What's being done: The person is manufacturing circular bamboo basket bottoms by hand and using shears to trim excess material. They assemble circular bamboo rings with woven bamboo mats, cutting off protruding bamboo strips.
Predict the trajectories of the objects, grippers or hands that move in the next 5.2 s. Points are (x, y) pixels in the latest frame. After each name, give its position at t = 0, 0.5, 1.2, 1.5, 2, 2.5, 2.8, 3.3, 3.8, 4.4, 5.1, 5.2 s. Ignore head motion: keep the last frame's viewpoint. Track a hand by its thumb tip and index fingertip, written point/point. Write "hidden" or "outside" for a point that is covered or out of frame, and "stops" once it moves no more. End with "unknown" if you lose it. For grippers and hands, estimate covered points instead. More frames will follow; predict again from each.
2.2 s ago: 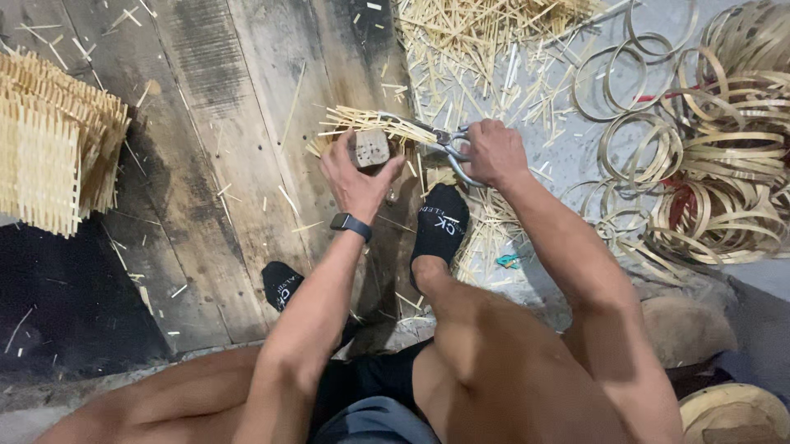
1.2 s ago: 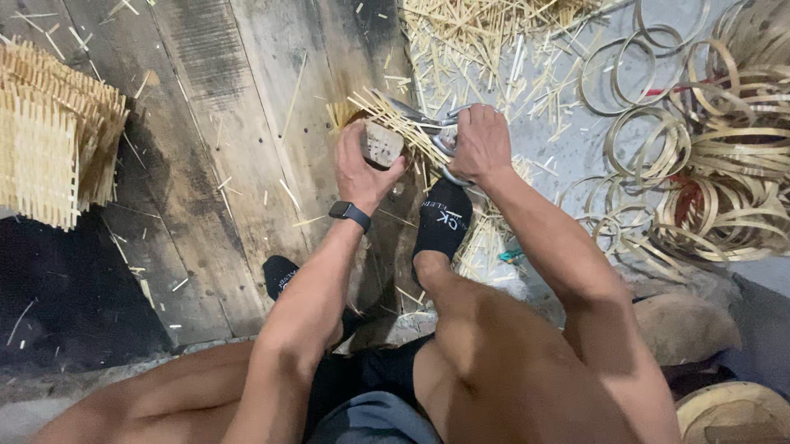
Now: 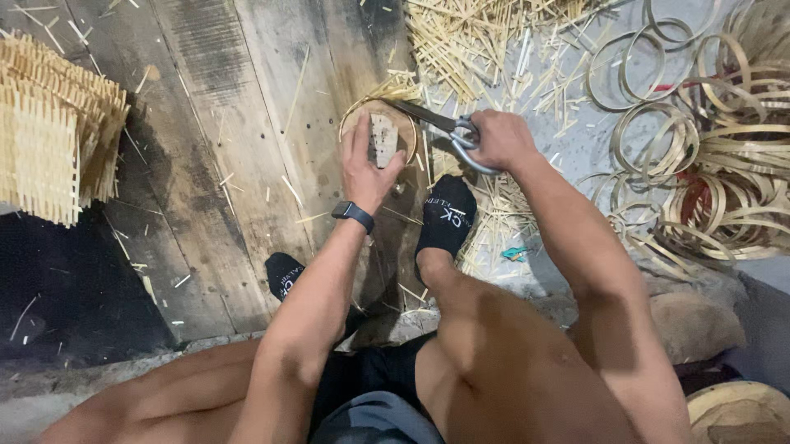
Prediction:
large metal shears: (452, 128) (452, 129) (457, 128) (442, 128) (500, 96) (509, 97) stops
round wooden mold with block handle: (383, 138) (379, 137) (380, 143) (385, 145) (378, 153) (386, 171) (380, 138) (386, 150) (395, 159) (422, 166) (377, 162) (371, 158)
round woven bamboo basket bottom: (378, 136) (373, 135) (374, 138) (378, 140) (378, 146) (388, 157) (382, 137) (385, 143) (391, 138) (346, 193) hidden hidden
left hand: (401, 156)/(361, 110) (382, 161)/(368, 115) (378, 167)/(388, 128) (379, 173)/(396, 136) (361, 114)/(360, 108) (370, 128)/(370, 123) (353, 145)/(364, 146) (359, 153)/(364, 151) (377, 124)/(378, 122) (322, 156)/(323, 151) (362, 133)/(350, 121) (323, 127)/(298, 102)
right hand: (465, 141)/(480, 132) (473, 139)/(486, 125) (475, 141)/(485, 137) (463, 143)/(479, 123) (479, 133)/(508, 97) (413, 149)/(416, 142) (417, 149)/(417, 152) (425, 141)/(422, 152) (384, 170)/(414, 146) (444, 160)/(454, 144) (416, 146)/(409, 146) (411, 149)/(405, 148)

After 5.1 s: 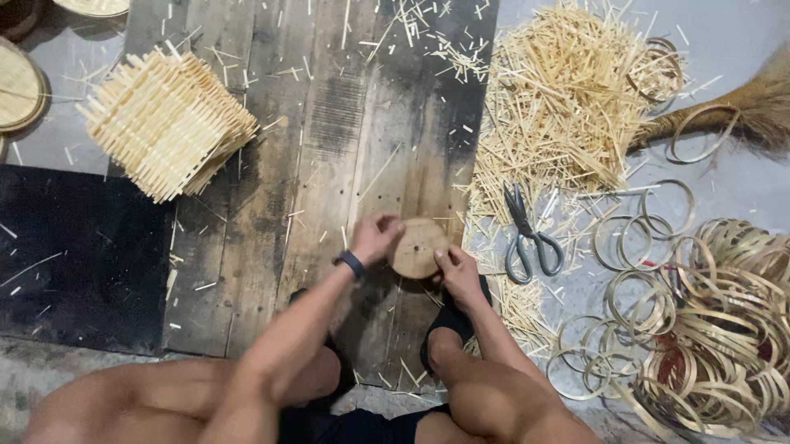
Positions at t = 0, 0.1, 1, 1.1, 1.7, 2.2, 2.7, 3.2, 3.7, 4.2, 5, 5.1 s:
round wooden mold with block handle: (418, 248) (416, 243) (396, 243) hidden hidden hidden hidden hidden hidden hidden hidden hidden
woven bamboo mat: (157, 127) (157, 127) (367, 181) (403, 227) (405, 235) (413, 227) stops
thin bamboo ring: (621, 243) (621, 243) (621, 243) (621, 243) (621, 243) (643, 246) (570, 227) (431, 292) (384, 326) (397, 230) (410, 229) (411, 233)
left hand: (401, 226)/(393, 215) (375, 212)/(363, 189) (367, 230)/(369, 222) (388, 267)/(397, 252) (374, 244)/(361, 233) (503, 405)/(517, 368) (511, 400)/(537, 364) (445, 231)/(452, 228) (420, 174)/(431, 238) (385, 170)/(398, 182) (386, 201)/(386, 204) (384, 214)/(382, 211)
right hand: (441, 249)/(434, 249) (437, 250)/(430, 249) (460, 232)/(441, 235) (449, 236)/(437, 238) (434, 246)/(444, 237) (592, 273)/(608, 258) (548, 262)/(546, 257) (487, 250)/(496, 221) (448, 235)/(444, 243) (482, 187)/(457, 199) (450, 224)/(453, 219) (447, 226)/(450, 221)

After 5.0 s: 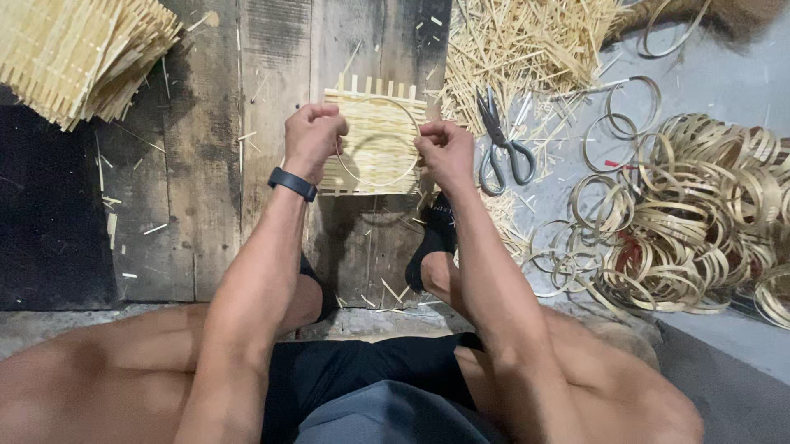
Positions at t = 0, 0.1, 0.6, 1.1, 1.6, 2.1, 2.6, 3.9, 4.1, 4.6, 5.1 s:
large metal shears: (500, 142) (500, 142) (500, 142) (500, 142) (500, 142) (500, 142) (500, 142) (496, 147) (491, 157) (468, 171) (459, 153)
round wooden mold with block handle: hidden hidden hidden hidden hidden hidden hidden (369, 150) (384, 145) (399, 143) (406, 140)
woven bamboo mat: (374, 138) (374, 138) (374, 138) (374, 138) (374, 138) (374, 138) (374, 138) (380, 145) (392, 132) (419, 128) (423, 130)
thin bamboo ring: (378, 142) (376, 149) (374, 148) (371, 153) (375, 156) (384, 155) (384, 149) hidden hidden (408, 138) (413, 135)
left hand: (340, 114)/(340, 118) (339, 131)/(337, 127) (335, 140)/(330, 136) (335, 144)/(330, 138) (347, 134)/(338, 127) (383, 117)/(382, 112) (377, 107)/(378, 109) (363, 177)/(359, 158) (391, 152)/(382, 113) (402, 169)/(405, 131) (387, 161)/(410, 126)
right hand: (416, 139)/(419, 133) (412, 142)/(415, 135) (409, 144)/(414, 138) (407, 146)/(413, 140) (408, 151)/(414, 151) (371, 186)/(368, 201) (371, 182)/(367, 202) (486, 187)/(510, 169) (485, 190)/(500, 172) (461, 188)/(481, 175) (466, 168)/(483, 158)

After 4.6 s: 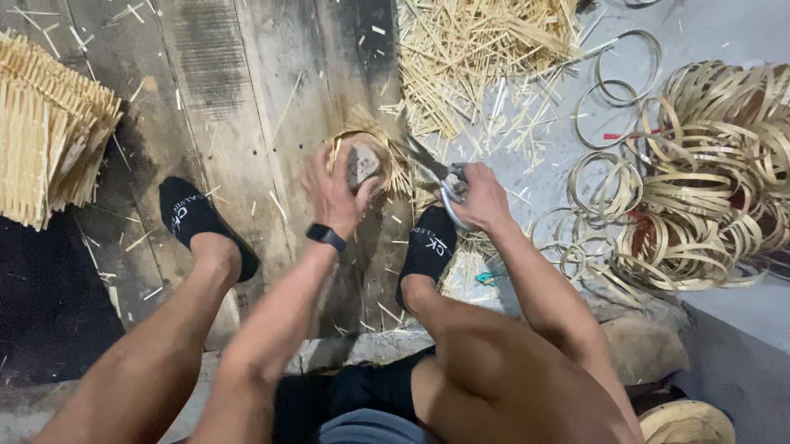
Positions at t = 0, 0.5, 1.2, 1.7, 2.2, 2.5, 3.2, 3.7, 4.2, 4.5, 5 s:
large metal shears: (442, 176) (431, 158) (436, 152) (433, 152) (418, 149) (430, 154) (421, 154) (437, 154) (474, 136) (500, 129) (488, 128)
round wooden mold with block handle: (362, 163) (369, 159) (370, 161) (371, 166) (383, 169) (379, 171) (372, 173) (367, 164) (374, 169) (379, 178) (377, 192)
woven bamboo mat: (367, 154) (371, 155) (366, 153) (366, 155) (376, 164) (373, 167) (370, 164) (369, 163) (375, 167) (378, 173) (379, 189)
thin bamboo ring: (360, 164) (365, 160) (364, 164) (366, 162) (376, 167) (374, 171) (367, 167) (367, 164) (374, 169) (378, 173) (378, 190)
left hand: (372, 187)/(364, 151) (356, 182)/(368, 145) (386, 182)/(368, 147) (390, 186)/(376, 148) (379, 193)/(389, 166) (367, 200)/(387, 178) (377, 191)/(360, 155) (371, 191)/(370, 155) (370, 182)/(366, 152) (361, 148)/(357, 142) (359, 158)/(359, 151)
right hand: (441, 194)/(461, 174) (445, 169)/(462, 155) (451, 163)/(466, 149) (447, 163)/(463, 147) (453, 163)/(462, 147) (453, 164)/(464, 150) (451, 158)/(461, 150) (457, 166)/(468, 151) (463, 161)/(488, 152) (469, 165)/(498, 144) (402, 179)/(406, 181)

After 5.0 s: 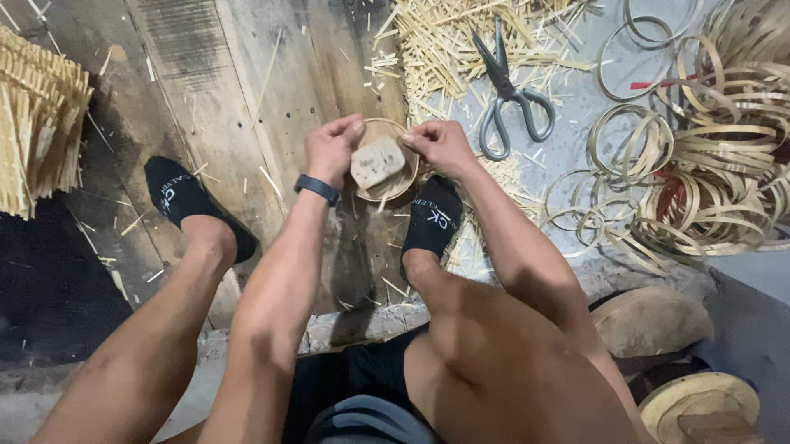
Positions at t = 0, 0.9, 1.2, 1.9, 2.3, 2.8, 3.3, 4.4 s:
round wooden mold with block handle: (379, 162) (396, 165) (383, 172) (378, 149) (329, 130) stops
woven bamboo mat: (381, 158) (369, 147) (351, 160) hidden hidden hidden hidden hidden
thin bamboo ring: (381, 159) (369, 147) (351, 160) hidden hidden hidden hidden hidden
woven bamboo mat: hidden hidden hidden outside outside outside (118, 92) (144, 90)
left hand: (359, 125)/(359, 117) (371, 157)/(368, 136) (332, 134)/(333, 130) (358, 113)/(360, 128) (185, 93)/(162, 71) (12, 154)/outside (104, 130)/(100, 134) (182, 131)/(154, 85)
right hand: (406, 147)/(411, 148) (385, 162)/(393, 149) (394, 169)/(399, 152) (406, 132)/(388, 122) (402, 114)/(390, 124) (379, 142)/(381, 150) (391, 150)/(387, 156) (391, 161)/(384, 163)

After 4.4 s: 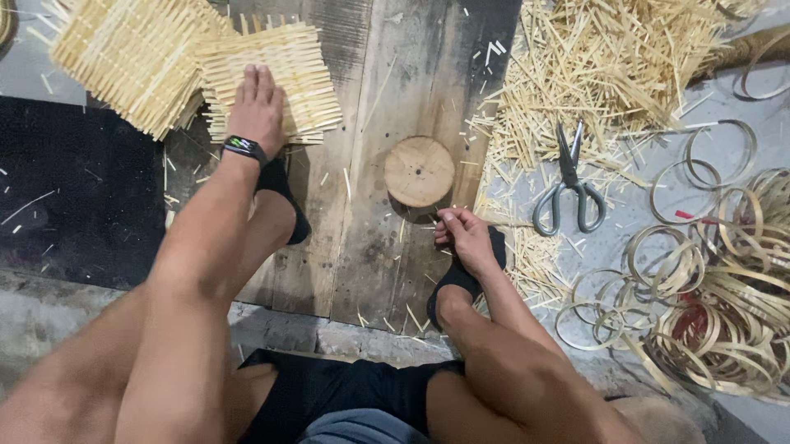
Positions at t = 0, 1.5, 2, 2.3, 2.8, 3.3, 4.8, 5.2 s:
woven bamboo mat: (269, 84) (428, 175) stops
thin bamboo ring: (684, 194) (684, 194) (684, 194) (684, 194) (684, 194) (678, 175) (497, 211) (492, 258)
left hand: (279, 126)/(277, 83) (393, 177)/(383, 168) (393, 189)/(376, 184) (414, 216)/(409, 216) (438, 234)/(438, 234) (480, 256)/(475, 251) (489, 152)/(490, 188) (473, 152)/(477, 206)
right hand: (448, 215)/(440, 214) (460, 187)/(462, 183) (459, 190)/(464, 192) (463, 192)/(469, 189) (648, 222)/(665, 214) (640, 197)/(645, 195) (482, 224)/(486, 210) (486, 206)/(493, 195)

